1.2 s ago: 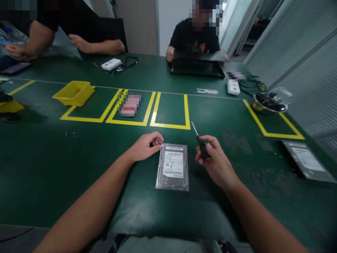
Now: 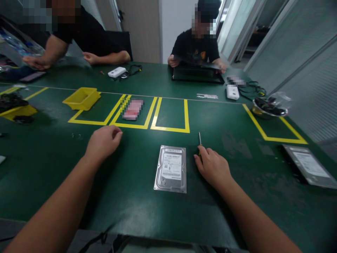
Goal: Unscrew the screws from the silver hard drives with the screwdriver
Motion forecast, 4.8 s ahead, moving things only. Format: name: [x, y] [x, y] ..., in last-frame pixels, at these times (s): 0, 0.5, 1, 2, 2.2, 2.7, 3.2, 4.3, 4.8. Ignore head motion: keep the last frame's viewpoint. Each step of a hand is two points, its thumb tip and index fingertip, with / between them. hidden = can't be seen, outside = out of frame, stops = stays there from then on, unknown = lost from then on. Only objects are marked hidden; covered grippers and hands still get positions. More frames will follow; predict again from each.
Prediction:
left hand: [123, 133]/[119, 133] [71, 137]/[68, 134] [83, 131]/[73, 135] [80, 126]/[73, 129] [103, 123]/[100, 124] [175, 139]/[174, 141] [185, 142]/[187, 145] [189, 148]/[192, 149] [189, 148]/[194, 148]

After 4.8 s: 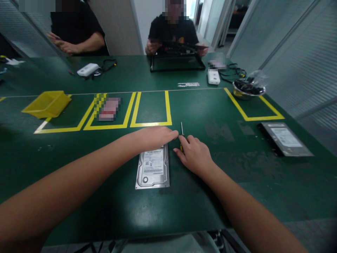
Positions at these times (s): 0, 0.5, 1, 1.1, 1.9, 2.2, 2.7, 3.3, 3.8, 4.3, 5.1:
black and yellow screwdriver: [182, 136] [182, 136] [182, 136] [182, 136] [182, 136] [182, 136] [182, 136] [182, 136] [182, 138] [186, 129] [172, 122]
left hand: [167, 141]/[173, 140] [169, 141]/[173, 141] [169, 142]/[172, 142] [170, 142]/[173, 142] [166, 139]/[170, 141] [168, 142]/[172, 142] [170, 144]/[171, 144] [164, 140]/[169, 136] [165, 153]/[164, 142] stops
right hand: [176, 149]/[180, 141] [176, 149]/[181, 141] [176, 149]/[180, 141] [176, 149]/[180, 141] [176, 149]/[180, 139] [176, 149]/[180, 141] [176, 149]/[181, 142] [176, 150]/[179, 141] [178, 152]/[177, 141] [178, 130]/[177, 124] [159, 120]/[166, 126]

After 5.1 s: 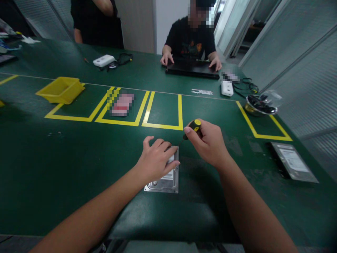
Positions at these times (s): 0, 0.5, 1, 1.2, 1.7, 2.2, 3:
right hand: [185, 128]/[188, 135] [184, 129]/[187, 135] [183, 132]/[188, 136] [184, 134]/[185, 127] [188, 131]/[186, 124] [191, 132]/[186, 123] [197, 132]/[184, 126]

